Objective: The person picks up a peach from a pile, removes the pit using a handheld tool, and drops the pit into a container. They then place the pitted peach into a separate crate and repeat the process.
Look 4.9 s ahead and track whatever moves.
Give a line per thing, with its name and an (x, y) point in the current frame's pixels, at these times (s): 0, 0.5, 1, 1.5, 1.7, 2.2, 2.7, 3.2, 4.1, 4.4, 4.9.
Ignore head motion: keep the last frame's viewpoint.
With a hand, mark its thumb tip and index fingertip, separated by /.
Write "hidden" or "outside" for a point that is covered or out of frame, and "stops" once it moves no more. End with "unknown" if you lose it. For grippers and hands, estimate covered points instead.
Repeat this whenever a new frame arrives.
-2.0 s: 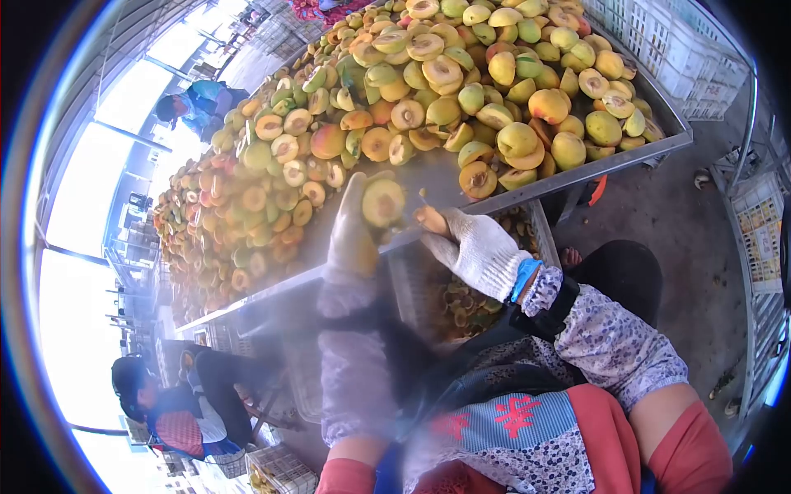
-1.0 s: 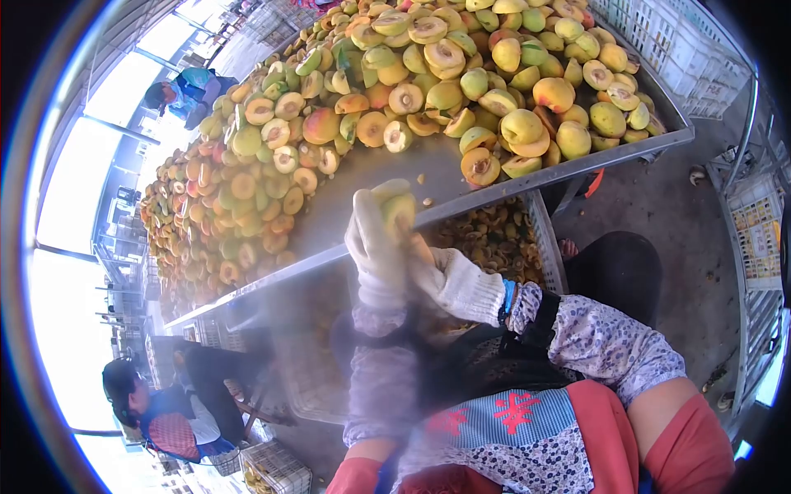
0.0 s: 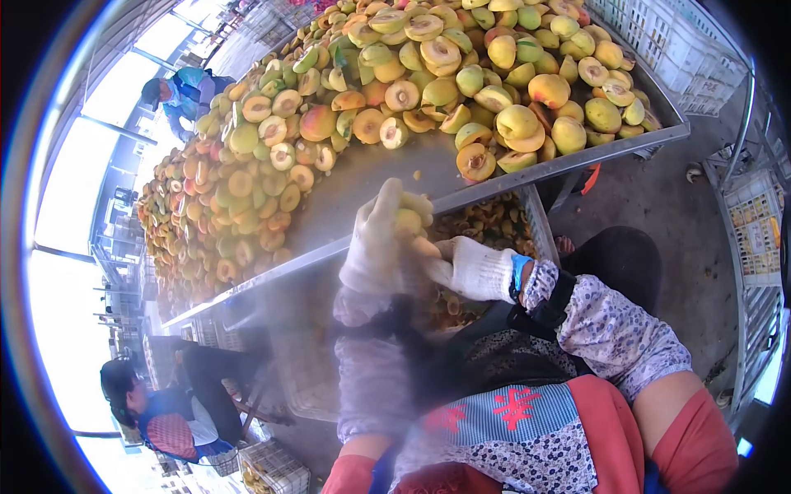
wooden-handled pitting tool: (425, 247) (421, 253) (413, 263) (448, 275) (455, 243) (473, 240) (424, 214) (403, 235) (407, 253) (412, 246) (407, 253)
yellow-green peach half: (407, 225) (406, 227) (396, 237) (293, 259) (314, 306) hidden hidden hidden hidden hidden hidden
orange peach half with dark center: (476, 162) (476, 162) (476, 162) (476, 162) (476, 162) (477, 138) (390, 209) (377, 224) (381, 239) stops
left hand: (403, 197)/(423, 206) (387, 185)/(422, 211) (353, 195)/(383, 219) (254, 234)/(273, 233) (270, 249)/(267, 247) (486, 162)/(449, 149) (350, 184)/(389, 174) (335, 198)/(376, 191) (365, 201)/(397, 217) (364, 199)/(399, 212) (343, 197)/(389, 211)
right hand: (414, 266)/(429, 273) (413, 272)/(423, 287) (409, 281)/(430, 306) (448, 292)/(462, 285) (457, 259)/(476, 252) (479, 254)/(488, 243) (420, 232)/(426, 225) (403, 251)/(423, 247) (402, 272)/(405, 269) (416, 263)/(430, 256) (400, 270)/(400, 269)

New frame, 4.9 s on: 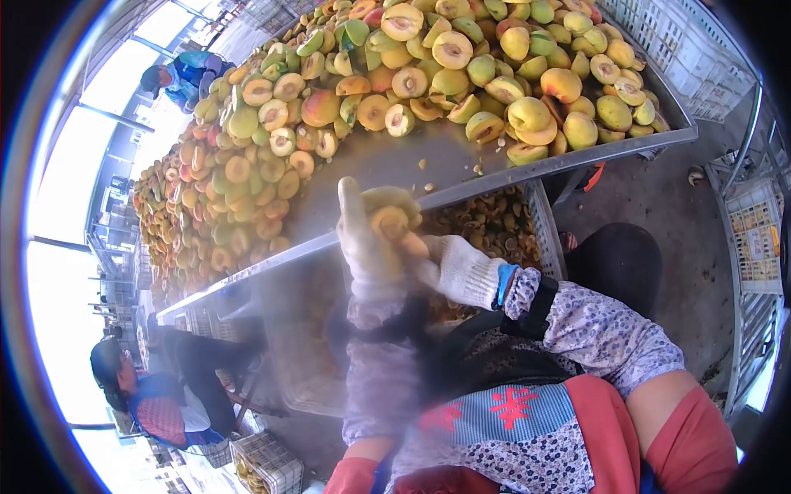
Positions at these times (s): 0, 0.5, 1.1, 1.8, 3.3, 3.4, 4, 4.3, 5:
wooden-handled pitting tool: (413, 245) (420, 254) (459, 232) (473, 228) (415, 246) (419, 244) (426, 257) (451, 241) (444, 213)
orange peach half with dark center: (389, 225) (404, 231) hidden hidden hidden hidden hidden hidden hidden
yellow peach half: (484, 127) (484, 127) (484, 127) (443, 128) (401, 215) (404, 220) (372, 216) hidden hidden
pale-fleshed peach half: (399, 120) (399, 120) (399, 120) (399, 120) (399, 120) (399, 120) (399, 120) (399, 120) (408, 138)
left hand: (349, 183)/(396, 200) (385, 181)/(412, 219) (268, 249)/(269, 248) (445, 120)/(432, 107) (366, 174)/(407, 199) (380, 184)/(415, 205) (337, 184)/(358, 192) (280, 241)/(292, 239) (413, 131)/(399, 114)
right hand: (405, 262)/(405, 261) (414, 263)/(434, 295) (459, 252)/(476, 241) (478, 238)/(482, 232) (405, 263)/(411, 277) (415, 263)/(420, 278) (424, 273)/(437, 276) (450, 258)/(470, 248) (450, 232)/(462, 220)

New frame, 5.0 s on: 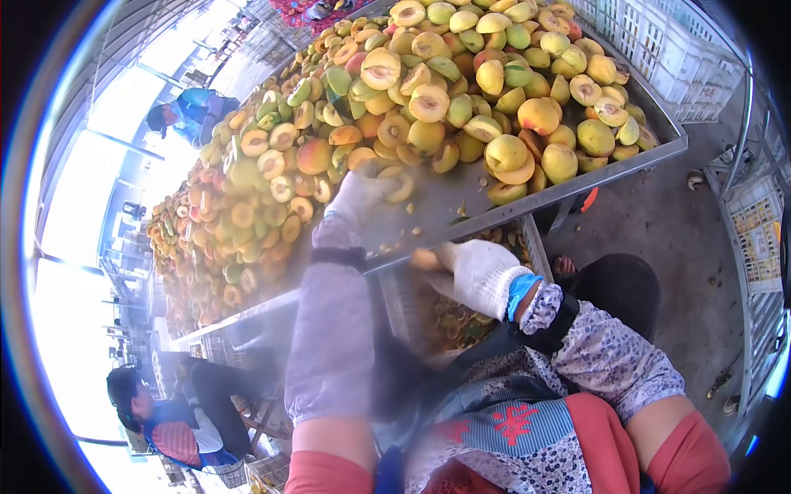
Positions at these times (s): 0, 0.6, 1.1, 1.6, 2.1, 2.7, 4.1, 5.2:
wooden-handled pitting tool: (425, 259) (407, 253) (403, 273) (401, 282) (406, 284) (404, 297) (400, 267) (389, 261)
pale-fleshed peach half: (394, 184) (379, 243) (384, 254) (380, 262) (387, 264) (386, 278) hidden hidden
left hand: (397, 179)/(385, 161) (347, 222)/(373, 215) (353, 229)/(376, 221) (354, 228)/(380, 222) (372, 230)/(394, 224) (348, 237)/(372, 224) (349, 206)/(335, 187) (335, 226)/(366, 209)
right hand: (430, 278)/(444, 265) (406, 269)/(422, 266) (392, 289)/(393, 295) (392, 300)/(402, 316) (399, 294)/(411, 327) (396, 318)/(408, 324) (405, 278)/(416, 273) (386, 288)/(390, 307)

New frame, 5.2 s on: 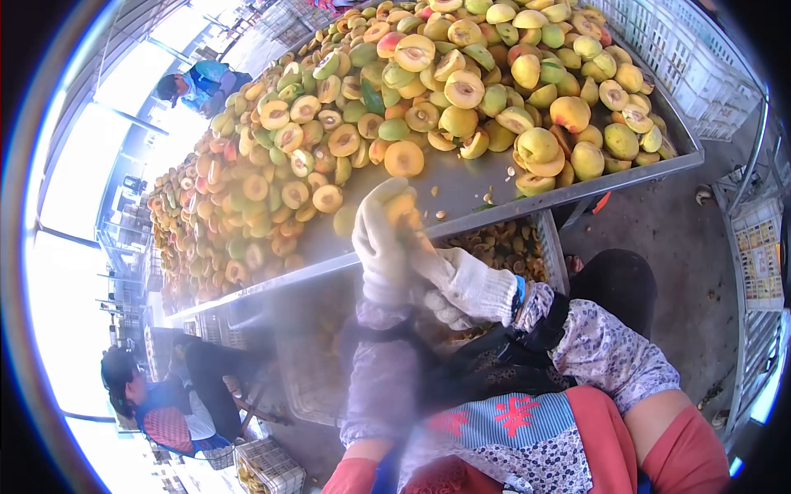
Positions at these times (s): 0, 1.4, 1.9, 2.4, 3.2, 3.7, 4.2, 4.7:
wooden-handled pitting tool: (419, 241) (415, 273) (440, 277) (425, 228) (423, 266) (422, 267) (424, 283) (432, 306)
deep orange peach half: (402, 212) (325, 297) hidden hidden hidden hidden hidden hidden
olive-skinned peach half: (346, 221) (346, 221) (346, 221) (373, 213) (405, 241) (414, 249) (413, 263) (345, 269)
left hand: (368, 199)/(398, 185) (284, 275)/(313, 259) (308, 262)/(287, 248) (344, 195)/(369, 182) (383, 214)/(402, 208) (386, 208)/(415, 215) (382, 220)/(421, 229) (305, 246)/(328, 234)
right hand: (415, 269)/(416, 289) (404, 306)/(408, 293) (450, 297)/(465, 278) (423, 246)/(439, 240) (414, 282)/(410, 287) (423, 275)/(434, 321) (422, 298)/(439, 331) (439, 322)/(456, 322)

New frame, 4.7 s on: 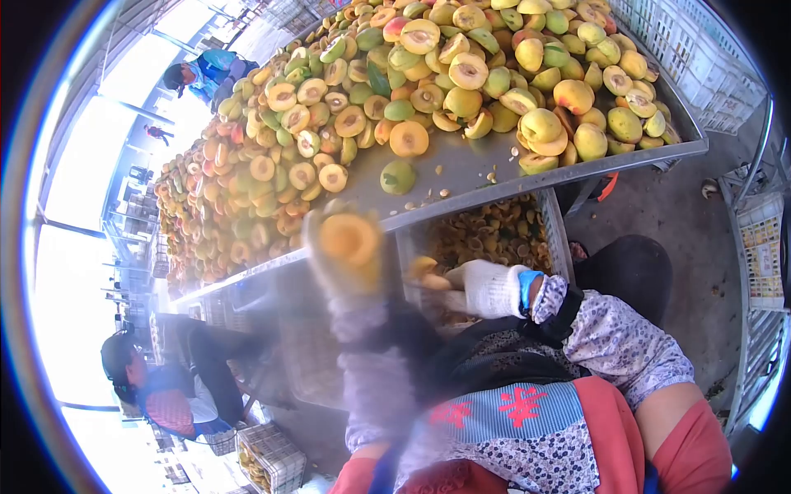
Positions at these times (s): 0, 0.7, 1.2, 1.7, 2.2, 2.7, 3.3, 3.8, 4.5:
wooden-handled pitting tool: (434, 282) (451, 222) (441, 217) (439, 226) (442, 239) (439, 234) (442, 239) (445, 234) (444, 247)
green-skinned peach half: (398, 177) (392, 169) (411, 204) (416, 208) (421, 223) (423, 212) (423, 223) (431, 206) (430, 221)
left hand: (309, 218)/(332, 207) (412, 170)/(395, 156) (379, 172)/(421, 175) (384, 183)/(419, 182) (402, 188)/(428, 204) (399, 189)/(410, 174) (379, 193)/(412, 184) (401, 195)/(409, 175) (414, 185)/(440, 199)
right hand: (441, 297)/(458, 299) (453, 245)/(465, 237) (441, 230)/(458, 227) (439, 241)/(456, 240) (443, 255)/(457, 251) (430, 251)/(427, 251) (439, 251)/(444, 254) (437, 253)/(439, 254) (432, 266)/(442, 285)

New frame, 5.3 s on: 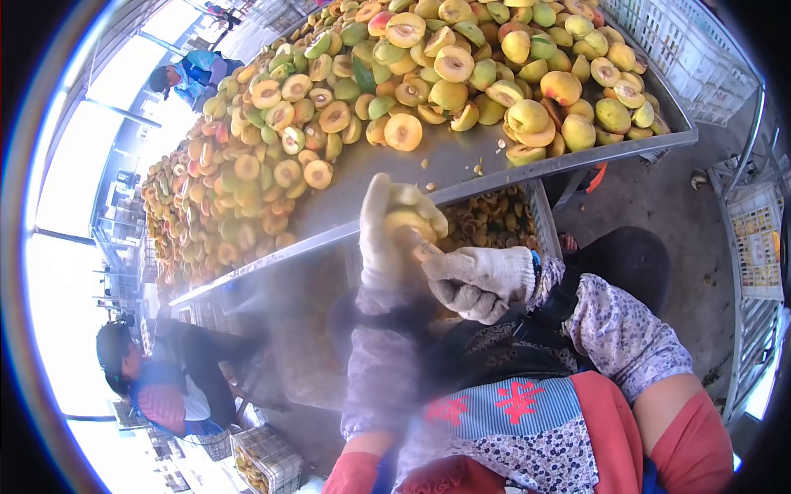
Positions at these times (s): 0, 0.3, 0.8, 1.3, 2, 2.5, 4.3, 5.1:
wooden-handled pitting tool: (423, 249) (421, 255) (424, 251) (451, 244) (451, 204) (425, 210) (450, 249) (408, 221)
large orange peach half: (403, 132) (403, 132) (403, 132) (403, 132) (414, 157) (400, 194) (295, 279) hidden
small orange peach half: (318, 174) (318, 174) (318, 174) (318, 174) (318, 174) (318, 174) (318, 174) (338, 164)
left hand: (389, 184)/(419, 204) (373, 190)/(407, 199) (369, 181)/(401, 186) (257, 266)/(246, 264) (424, 142)/(408, 134) (364, 171)/(389, 167) (298, 253)/(288, 239) (346, 149)/(345, 150)
right hand: (428, 265)/(447, 303) (420, 272)/(440, 305) (419, 275)/(439, 298) (451, 264)/(472, 254) (454, 219)/(465, 217) (428, 223)/(447, 222) (455, 267)/(471, 253) (413, 239)/(420, 224)

